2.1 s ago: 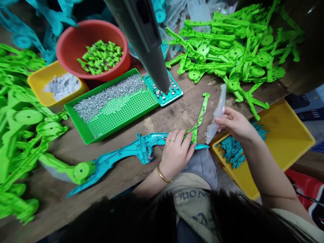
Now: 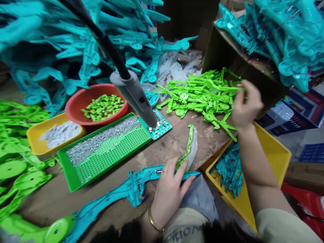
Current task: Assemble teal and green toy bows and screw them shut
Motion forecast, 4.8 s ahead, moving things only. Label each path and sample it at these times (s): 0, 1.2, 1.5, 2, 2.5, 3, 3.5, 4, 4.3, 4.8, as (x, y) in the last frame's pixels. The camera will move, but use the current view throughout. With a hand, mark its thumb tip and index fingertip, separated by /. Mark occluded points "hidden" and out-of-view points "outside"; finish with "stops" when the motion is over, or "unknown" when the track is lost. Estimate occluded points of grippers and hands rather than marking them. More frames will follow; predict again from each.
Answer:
teal bow half with wiring: (134, 187) (134, 187) (134, 187) (134, 187) (134, 187) (134, 187) (134, 187) (131, 176) (129, 178) (131, 180)
green bow limb half, ribbed side up: (189, 147) (189, 147) (188, 146) (188, 147) (189, 145) (189, 144) (191, 147) (196, 140) (198, 136) (199, 139)
clear plastic blade insert: (193, 150) (193, 150) (193, 150) (193, 150) (193, 150) (193, 150) (192, 148) (196, 137) (197, 138) (198, 139)
green bow limb cover with round hub: hidden (201, 134) (199, 135) (196, 142) (186, 145) (186, 145) (189, 146) (194, 138) (196, 135) (197, 137)
green bow limb with clear blade: (33, 233) (33, 233) (33, 233) (33, 233) (33, 233) (33, 233) (33, 233) (58, 223) (75, 217) (77, 215)
left hand: (190, 176)/(187, 159) (194, 177)/(185, 161) (194, 177)/(185, 162) (190, 178)/(182, 163) (187, 178)/(176, 165) (189, 179)/(184, 164) (187, 178)/(185, 166) (199, 144)/(196, 144) (199, 143)/(200, 147) (195, 153)/(194, 157)
right hand: (238, 93)/(234, 85) (194, 138)/(195, 128) (193, 138)/(194, 129) (195, 152)/(191, 135) (181, 174)/(175, 160) (184, 172)/(172, 157) (192, 130)/(193, 124) (194, 128)/(197, 122) (194, 139)/(194, 133) (193, 148)/(192, 143)

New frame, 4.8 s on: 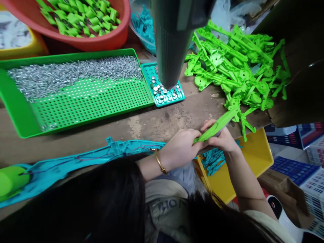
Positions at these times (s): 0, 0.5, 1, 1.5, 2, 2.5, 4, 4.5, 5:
teal bow half with wiring: (114, 150) (111, 150) (108, 150) (109, 148) (110, 150) (117, 167) (111, 174) (115, 171) (121, 168)
green bow limb half, ribbed side up: (217, 128) (218, 133) (217, 134) (212, 130) (212, 132) (195, 139) stops
clear plastic blade insert: (221, 130) (221, 134) (220, 138) (217, 136) (216, 141) (198, 145) stops
green bow limb cover with round hub: (216, 126) (217, 131) (216, 132) (213, 128) (213, 132) (193, 139) stops
green bow limb with clear blade: (10, 181) (1, 186) outside outside outside outside stops
left hand: (204, 143)/(200, 146) (197, 148)/(191, 148) (189, 152)/(181, 147) (191, 152)/(183, 147) (190, 153)/(182, 150) outside/(2, 171) (131, 160)/(127, 140) (122, 154)/(123, 143) (129, 151)/(137, 149)
right hand: (207, 138)/(205, 129) (198, 149)/(198, 137) (194, 152)/(195, 135) (185, 164)/(190, 142) (239, 104)/(225, 102) (197, 139)/(198, 130) (129, 158)/(113, 149) (130, 151)/(113, 150) (130, 152)/(114, 151)

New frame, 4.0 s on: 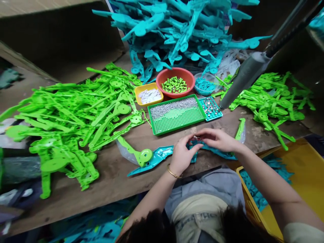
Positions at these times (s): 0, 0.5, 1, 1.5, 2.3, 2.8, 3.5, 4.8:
teal bow half with wiring: (194, 150) (195, 149) (196, 150) (200, 144) (196, 146) (192, 143) (191, 143) (194, 141)
left hand: (201, 145)/(196, 135) (196, 141)/(195, 136) (196, 143)/(199, 142) (202, 146)/(199, 145) (198, 147)/(200, 145) (199, 148)/(199, 148) (199, 148)/(198, 148) (199, 145)/(198, 146)
right hand: (203, 141)/(194, 136) (201, 139)/(194, 137) (202, 138)/(194, 137) (202, 136)/(197, 136) (205, 144)/(203, 144) (197, 140)/(196, 141) (198, 140)/(198, 144) (203, 142)/(201, 140)

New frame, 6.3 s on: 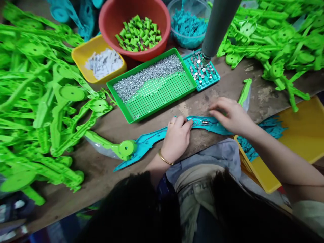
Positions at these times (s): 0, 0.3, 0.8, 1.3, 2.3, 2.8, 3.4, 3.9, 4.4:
teal bow half with wiring: (190, 122) (191, 122) (188, 123) (183, 128) (179, 131) (178, 139) stops
left hand: (192, 127)/(193, 123) (191, 125)/(192, 124) (186, 132)/(191, 123) (185, 142)/(187, 132) (190, 132)/(190, 128) outside (72, 56)/(50, 23) (42, 85)/(48, 66) (88, 96)/(135, 100)
right hand: (207, 115)/(205, 115) (205, 125)/(198, 122) (216, 115)/(209, 105) (200, 126)/(196, 126) outside outside (146, 49)/(144, 53) (138, 15)/(136, 16) (177, 132)/(168, 125)

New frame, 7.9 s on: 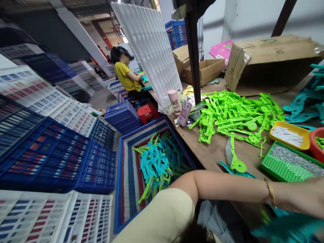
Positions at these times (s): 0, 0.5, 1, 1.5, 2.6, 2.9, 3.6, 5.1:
teal bow half with wiring: (240, 175) (240, 175) (285, 215) (285, 223) (290, 232) (281, 223) (274, 215) (249, 205)
green bow limb with clear blade: (234, 155) (234, 155) (234, 155) (234, 155) (234, 155) (234, 155) (234, 155) outside
teal bow cover half: (293, 208) (285, 189) (319, 192) (314, 219) (315, 238) (308, 233) (307, 233) outside

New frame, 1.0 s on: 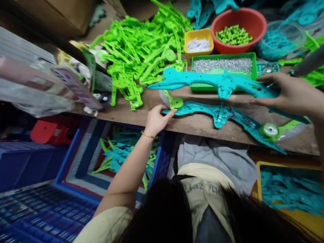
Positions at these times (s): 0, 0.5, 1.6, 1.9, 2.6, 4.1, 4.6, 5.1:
teal bow half with wiring: (221, 115) (224, 121) (224, 126) (223, 126) (223, 125) (236, 125) (253, 109) (248, 110)
green bow limb half, ribbed side up: (289, 126) (289, 126) (289, 126) (289, 126) (289, 126) (295, 109) (272, 106) (273, 105)
clear plastic blade insert: (293, 131) (293, 131) (293, 131) (293, 131) (293, 131) (299, 110) (275, 111) (275, 111)
green bow limb cover with round hub: (288, 126) (288, 126) (288, 126) (288, 126) (288, 126) (283, 109) (269, 105) (269, 105)
green bow limb with clear blade: (171, 100) (171, 100) (171, 100) (171, 100) (171, 100) (225, 88) (250, 84) (244, 85)
teal bow cover half: (225, 84) (228, 104) (228, 116) (226, 115) (227, 116) (242, 112) (250, 104) (247, 105)
left hand: (174, 111)/(169, 113) (173, 115)/(169, 124) (165, 123)/(169, 122) (163, 117)/(170, 118) (163, 115)/(171, 117) (274, 137)/(270, 121) (264, 137)/(263, 118) (264, 138)/(260, 118)
right hand: (252, 100)/(257, 81) (259, 118)/(260, 99) (260, 126)/(259, 107) (252, 125)/(252, 110) (251, 128)/(251, 110) (293, 113)/(299, 104) (279, 142)/(274, 135) (273, 143)/(271, 136)

